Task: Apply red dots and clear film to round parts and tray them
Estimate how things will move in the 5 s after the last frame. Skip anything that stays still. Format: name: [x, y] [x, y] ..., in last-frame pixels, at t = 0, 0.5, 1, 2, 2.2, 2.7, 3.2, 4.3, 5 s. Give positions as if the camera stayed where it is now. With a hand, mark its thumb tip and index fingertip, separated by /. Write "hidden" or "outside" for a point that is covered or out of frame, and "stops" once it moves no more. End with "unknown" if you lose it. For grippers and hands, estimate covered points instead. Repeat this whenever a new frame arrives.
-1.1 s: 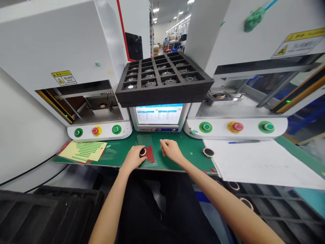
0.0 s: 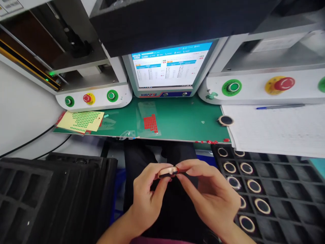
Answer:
round rose-gold watch case: [168, 173] [174, 183] [176, 188] [176, 173] [159, 128] [165, 123] [166, 127] stops
round rose-gold watch case: [226, 121] [226, 121] [226, 121] [226, 121] [226, 121] [213, 121] [185, 164] [188, 179] [182, 175]
small red dot sticker: hidden hidden [182, 182] [188, 176] [189, 172] [193, 161] [197, 149] [195, 160] [168, 143]
small red dot sticker: hidden hidden hidden hidden hidden hidden [197, 162] [198, 180] [188, 174]
left hand: [166, 176]/[173, 169] [167, 185]/[178, 177] [169, 190]/[179, 182] [166, 171]/[174, 162] [160, 131]/[158, 124] [171, 126]/[172, 127] [195, 166]/[191, 161] [189, 184]/[188, 179] [181, 179]/[181, 175]
right hand: [179, 174]/[185, 177] [182, 181]/[190, 192] [185, 187]/[194, 195] [195, 181]/[205, 205] [228, 139]/[239, 140] [214, 120]/[226, 106] [204, 173]/[222, 144] [204, 178]/[206, 163] [194, 174]/[203, 164]

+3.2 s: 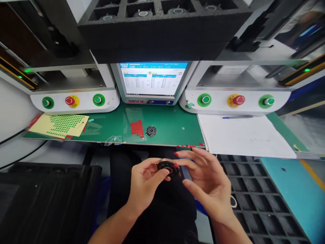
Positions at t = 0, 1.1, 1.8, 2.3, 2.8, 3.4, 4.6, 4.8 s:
round rose-gold watch case: [167, 169] [168, 182] [161, 179] [104, 157] [105, 163] [98, 180] [121, 196] [122, 194]
clear film piece: [114, 140] [114, 140] [114, 140] [114, 140] [109, 144] [115, 173] [147, 187] [148, 183]
small red dot sticker: [176, 154] [174, 164] [151, 149] [140, 141] [105, 127] [131, 142] [150, 152] [156, 148]
small red dot sticker: [176, 166] [176, 182] [168, 177] hidden hidden [124, 157] [153, 170] [153, 163]
left hand: [174, 169]/[171, 165] [169, 187]/[169, 182] [163, 183]/[163, 179] [106, 157]/[106, 157] [105, 159]/[108, 161] [110, 171]/[104, 178] [142, 186]/[126, 197] [143, 184]/[126, 195]
right hand: [182, 175]/[194, 149] [181, 180]/[181, 166] [174, 177]/[179, 167] [141, 157]/[138, 148] [114, 139]/[104, 135] [129, 167]/[120, 158] [151, 177]/[159, 168] [152, 179]/[159, 164]

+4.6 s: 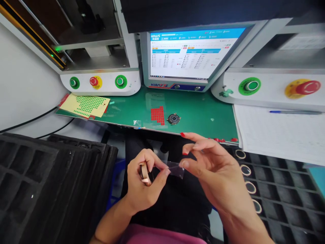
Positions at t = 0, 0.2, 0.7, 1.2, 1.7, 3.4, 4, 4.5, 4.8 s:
round rose-gold watch case: [145, 174] [146, 172] [157, 156] [167, 158] [171, 159] hidden [277, 219] hidden hidden
clear film piece: [175, 169] [175, 167] [189, 160] [187, 167] [174, 161] hidden hidden hidden hidden
small red dot sticker: [182, 135] [191, 130] [207, 129] [197, 133] [182, 129] hidden hidden hidden hidden
small red dot sticker: [184, 154] [185, 146] [188, 152] [191, 157] [178, 151] hidden hidden hidden hidden
left hand: [167, 168]/[152, 175] [168, 166]/[152, 173] [158, 149]/[158, 154] [169, 152]/[173, 155] [169, 157]/[176, 158] unknown
right hand: [181, 161]/[194, 152] [182, 163]/[196, 148] [192, 161]/[214, 143] [188, 165]/[204, 146] [176, 159]/[187, 139] [276, 216]/[269, 202] [279, 218]/[283, 209] [312, 202]/outside [250, 122]/[267, 111]

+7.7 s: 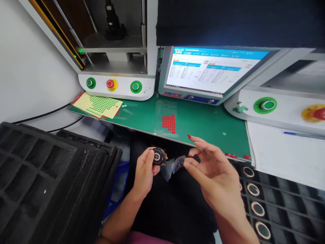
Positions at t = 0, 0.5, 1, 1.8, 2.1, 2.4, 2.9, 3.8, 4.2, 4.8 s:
round rose-gold watch case: [158, 156] [171, 159] [177, 159] [192, 165] [246, 180] outside outside hidden hidden hidden
clear film piece: [173, 167] [180, 170] [178, 165] [185, 168] hidden hidden hidden hidden hidden hidden
small red dot sticker: [189, 136] [198, 147] [198, 148] [201, 146] hidden hidden hidden hidden hidden hidden
left hand: [156, 148]/[160, 154] [175, 156]/[173, 157] [168, 158]/[179, 154] [182, 164]/[186, 155] [195, 162]/[197, 158] [202, 167]/[197, 162] [202, 170]/[196, 163] [4, 238]/[25, 227] outside outside
right hand: [185, 160]/[195, 147] [185, 168]/[201, 162] [183, 167]/[200, 161] [189, 167]/[207, 157] [234, 182]/[253, 179] outside outside unknown

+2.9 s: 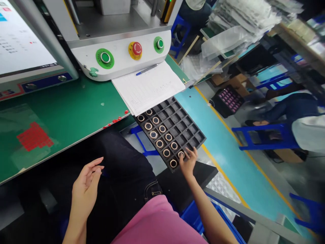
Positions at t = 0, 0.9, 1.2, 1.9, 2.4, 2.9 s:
clear film piece: hidden hidden hidden hidden outside [14, 189]

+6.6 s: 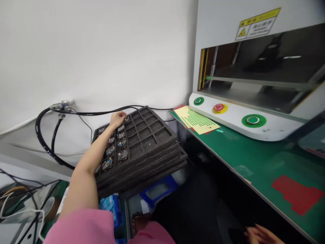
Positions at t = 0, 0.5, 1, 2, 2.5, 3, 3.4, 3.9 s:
round rose-gold watch case: [127, 120] [126, 119] [152, 142] outside outside outside outside outside
left hand: [130, 116]/[128, 116] [132, 112]/[129, 112] [156, 139]/[151, 141] outside outside outside outside outside

